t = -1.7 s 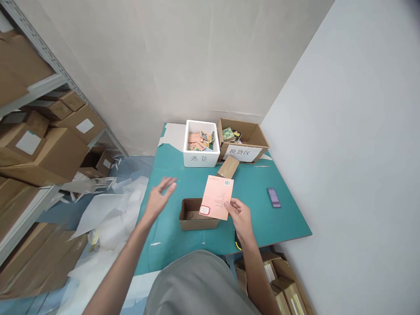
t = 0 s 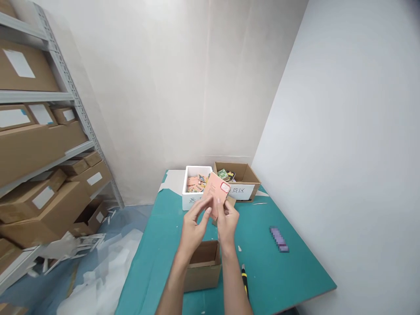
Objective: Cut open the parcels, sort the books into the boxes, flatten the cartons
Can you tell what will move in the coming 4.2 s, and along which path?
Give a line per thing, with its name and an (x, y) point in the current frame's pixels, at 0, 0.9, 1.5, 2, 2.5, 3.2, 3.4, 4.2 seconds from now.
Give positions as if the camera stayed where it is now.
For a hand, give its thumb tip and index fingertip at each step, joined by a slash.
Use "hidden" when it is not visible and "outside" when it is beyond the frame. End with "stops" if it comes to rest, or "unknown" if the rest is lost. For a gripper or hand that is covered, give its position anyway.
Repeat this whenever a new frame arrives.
pink book: (216, 193) (218, 193) (213, 202) (218, 196) (210, 200) (211, 205) (210, 204) (207, 207)
left hand: (211, 208)/(212, 199) (211, 212)/(214, 207) (201, 205)/(202, 202) (214, 213)/(215, 208) (199, 206)/(201, 205) (192, 206)/(192, 199) (193, 208)/(193, 201) (188, 212)/(192, 204)
right hand: (217, 199)/(212, 198) (212, 205)/(213, 198) (221, 201)/(221, 196) (216, 203)/(216, 198) (218, 203)/(220, 195) (218, 204)/(216, 201) (216, 204)/(214, 200) (217, 207)/(215, 205)

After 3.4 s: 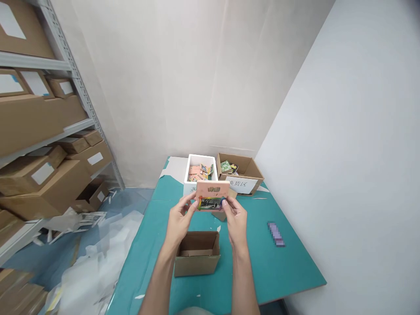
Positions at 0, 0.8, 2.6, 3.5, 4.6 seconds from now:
pink book: (213, 196) (210, 198) (204, 175) (196, 169) (196, 169)
opened brown cardboard carton: (197, 254) (197, 254) (197, 254) (199, 245) (199, 242)
left hand: (199, 201)/(199, 194) (194, 206)/(198, 197) (196, 192)/(191, 183) (184, 272)/(181, 265) (185, 257)/(179, 262)
right hand: (224, 200)/(221, 195) (225, 203)/(222, 201) (214, 194)/(215, 188) (212, 262)/(214, 254) (216, 262)/(217, 267)

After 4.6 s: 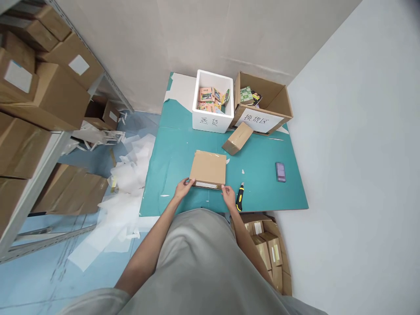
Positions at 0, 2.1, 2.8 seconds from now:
opened brown cardboard carton: (208, 170) (216, 204) outside
left hand: (195, 179)/(190, 180) (191, 207)/(186, 202) outside/(257, 309)
right hand: (222, 186)/(222, 188) (235, 227)/(232, 220) outside

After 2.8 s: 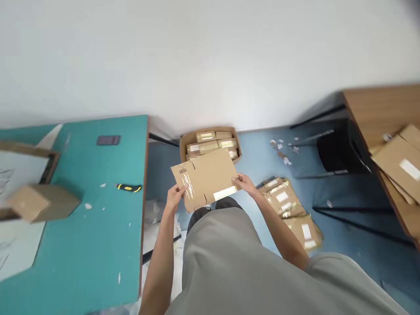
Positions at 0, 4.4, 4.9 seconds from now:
opened brown cardboard carton: (205, 179) (294, 199) hidden
left hand: (188, 186)/(187, 185) (231, 238)/(228, 239) (208, 220)/(207, 220)

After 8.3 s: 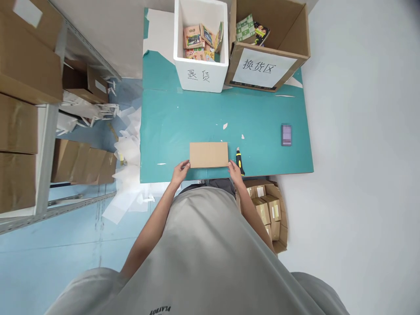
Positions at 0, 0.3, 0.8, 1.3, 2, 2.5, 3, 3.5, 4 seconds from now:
small taped cardboard parcel: (209, 155) (210, 153) (208, 155) (211, 153) (208, 157) (209, 160) (221, 157) (211, 157) (191, 163)
right hand: (228, 162)/(227, 160) (228, 166)/(226, 163) (227, 162)/(226, 157) (222, 167)/(222, 162) (224, 165)/(224, 163) (228, 153)/(228, 154) (244, 152)/(242, 153) (234, 154)/(233, 153) (194, 177)/(189, 165)

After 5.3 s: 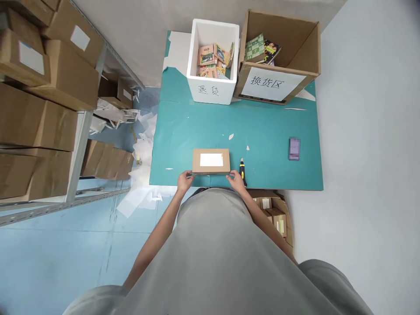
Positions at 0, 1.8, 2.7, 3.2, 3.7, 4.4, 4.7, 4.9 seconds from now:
yellow and black utility knife: (242, 171) hidden (190, 165) (205, 161) (201, 163) (191, 163) (199, 161) (214, 158)
left hand: (194, 175)/(194, 172) (197, 168)/(196, 159) (198, 167)/(196, 158) stops

